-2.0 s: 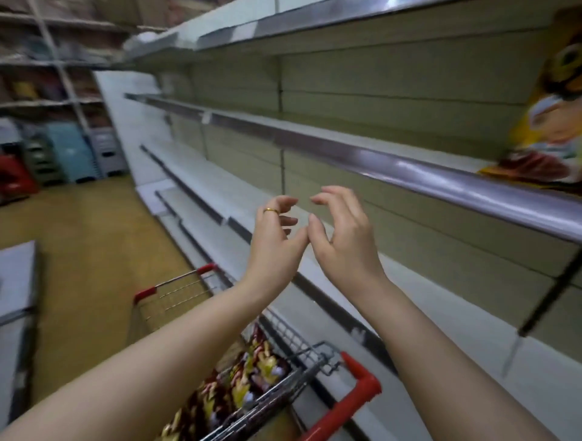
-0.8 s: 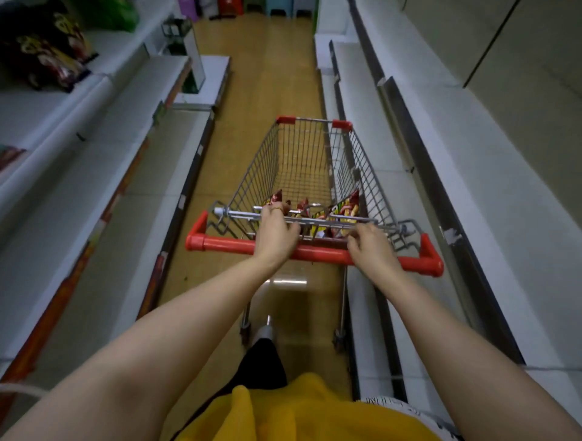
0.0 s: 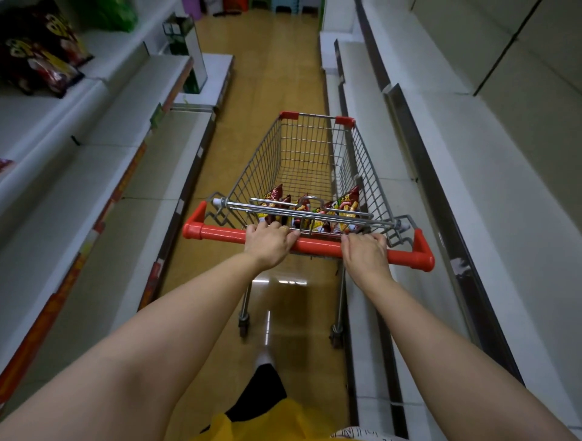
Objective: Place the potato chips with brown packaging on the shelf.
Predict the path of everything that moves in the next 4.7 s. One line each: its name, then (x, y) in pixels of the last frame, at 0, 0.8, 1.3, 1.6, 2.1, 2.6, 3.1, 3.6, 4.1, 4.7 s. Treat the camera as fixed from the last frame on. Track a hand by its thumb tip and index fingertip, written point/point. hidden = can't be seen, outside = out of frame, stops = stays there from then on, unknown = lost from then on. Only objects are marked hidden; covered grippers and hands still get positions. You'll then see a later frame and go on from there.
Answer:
metal shopping cart with red handle: (309, 188) (312, 144) (310, 151) stops
brown potato chip bag: (348, 207) (348, 207) (348, 207) (348, 207) (340, 162) (329, 139) (367, 7) outside outside outside
left hand: (297, 230)/(291, 232) (300, 154)/(298, 156) (317, 87)/(316, 92) (323, 89)/(324, 92) (314, 112)/(315, 115) (318, 120)/(315, 123) (357, 13)/(358, 20) outside outside outside
right hand: (344, 232)/(345, 245) (338, 154)/(338, 168) (343, 104)/(339, 112) (346, 102)/(343, 107) (339, 155)/(338, 161) (338, 145)/(337, 146) (387, 30)/(374, 28) outside outside outside

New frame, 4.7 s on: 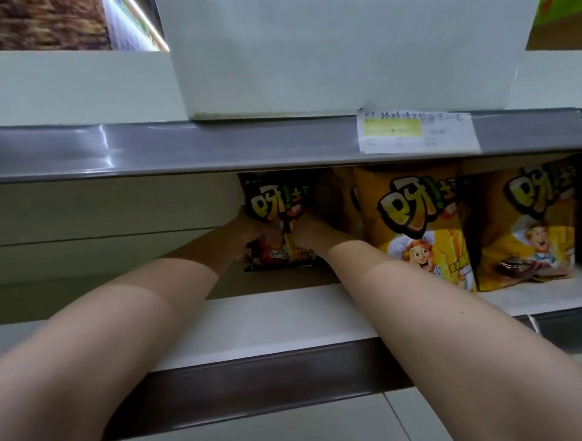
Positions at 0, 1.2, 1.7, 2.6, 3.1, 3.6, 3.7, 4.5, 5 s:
brown potato chip bag: (280, 221) hidden hidden hidden hidden (281, 249) (281, 249) hidden hidden
brown potato chip bag: hidden hidden hidden hidden hidden (44, 396) (153, 329) (283, 230) (284, 232)

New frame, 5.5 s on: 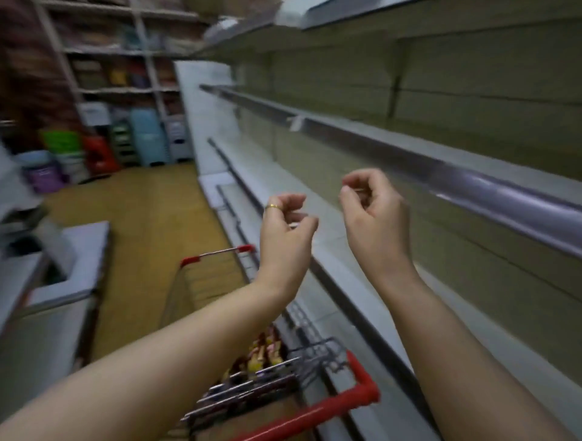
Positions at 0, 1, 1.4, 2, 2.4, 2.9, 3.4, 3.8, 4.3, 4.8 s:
brown potato chip bag: (209, 398) (209, 398) (210, 380) (208, 318) (224, 257) (317, 177) outside outside outside outside
left hand: (314, 217)/(309, 199) (189, 332)/(191, 328) (190, 343)/(191, 337) (198, 309)/(190, 310) (216, 241)/(215, 253) (320, 141)/(321, 165) outside outside outside outside
right hand: (342, 188)/(339, 181) (198, 367)/(197, 367) (196, 387)/(215, 383) (205, 321)/(213, 317) (227, 259)/(235, 252) (329, 171)/(345, 177) unknown

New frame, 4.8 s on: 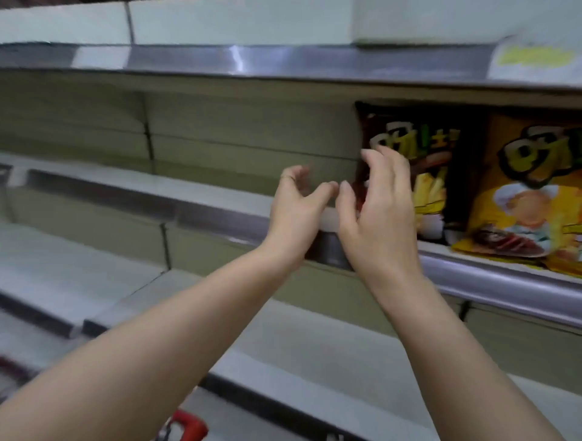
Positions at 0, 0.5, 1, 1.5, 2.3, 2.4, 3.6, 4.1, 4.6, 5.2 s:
brown potato chip bag: outside outside outside outside outside outside (296, 150) (307, 146) (317, 143) (245, 171)
left hand: (335, 181)/(313, 166) outside outside outside outside outside (313, 142)/(303, 143) unknown
right hand: (350, 182)/(366, 154) outside outside outside outside outside (301, 175)/(311, 177) unknown

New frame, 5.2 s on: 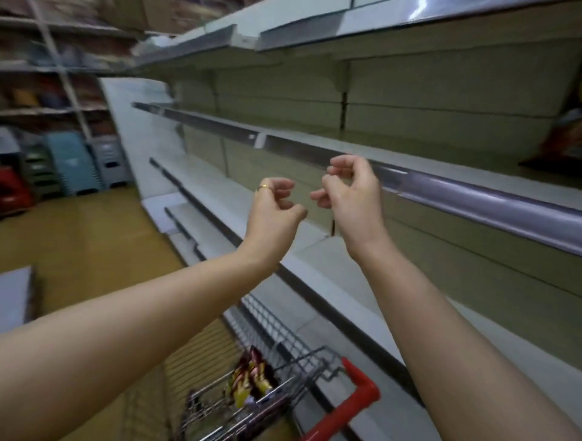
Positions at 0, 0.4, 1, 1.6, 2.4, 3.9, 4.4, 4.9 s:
brown potato chip bag: (241, 382) (241, 382) (241, 382) (238, 392) (197, 325) (560, 121) outside outside
left hand: (301, 206)/(294, 184) (197, 271)/(189, 259) (173, 331)/(167, 326) (190, 372)/(185, 373) (188, 324)/(165, 337) (571, 85)/(508, 110) outside outside/(548, 111)
right hand: (328, 177)/(329, 163) (214, 242)/(213, 234) (202, 326)/(203, 323) (230, 398)/(253, 382) (206, 333)/(209, 324) outside outside outside

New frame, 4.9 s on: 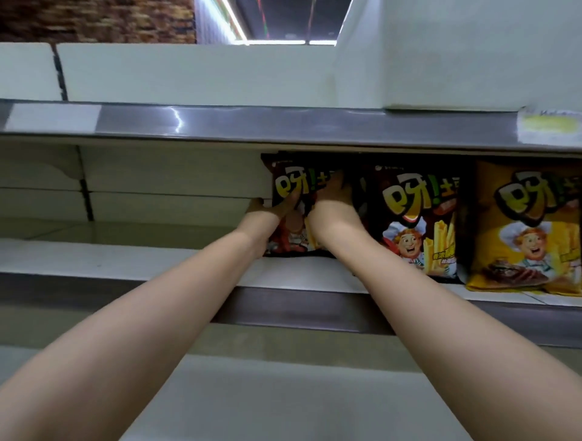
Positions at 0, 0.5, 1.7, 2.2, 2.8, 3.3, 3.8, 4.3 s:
brown potato chip bag: (305, 205) (298, 221) (298, 221) (298, 221) (298, 221) (298, 221) (298, 221) hidden
brown potato chip bag: outside outside outside outside outside outside (132, 281) (307, 220)
left hand: (297, 189)/(268, 199) (67, 323)/(45, 318) outside outside outside outside (94, 230)/(111, 236) (299, 188)/(288, 203)
right hand: (312, 207)/(332, 171) (102, 293)/(104, 254) outside outside outside outside (147, 269)/(169, 257) (329, 207)/(343, 196)

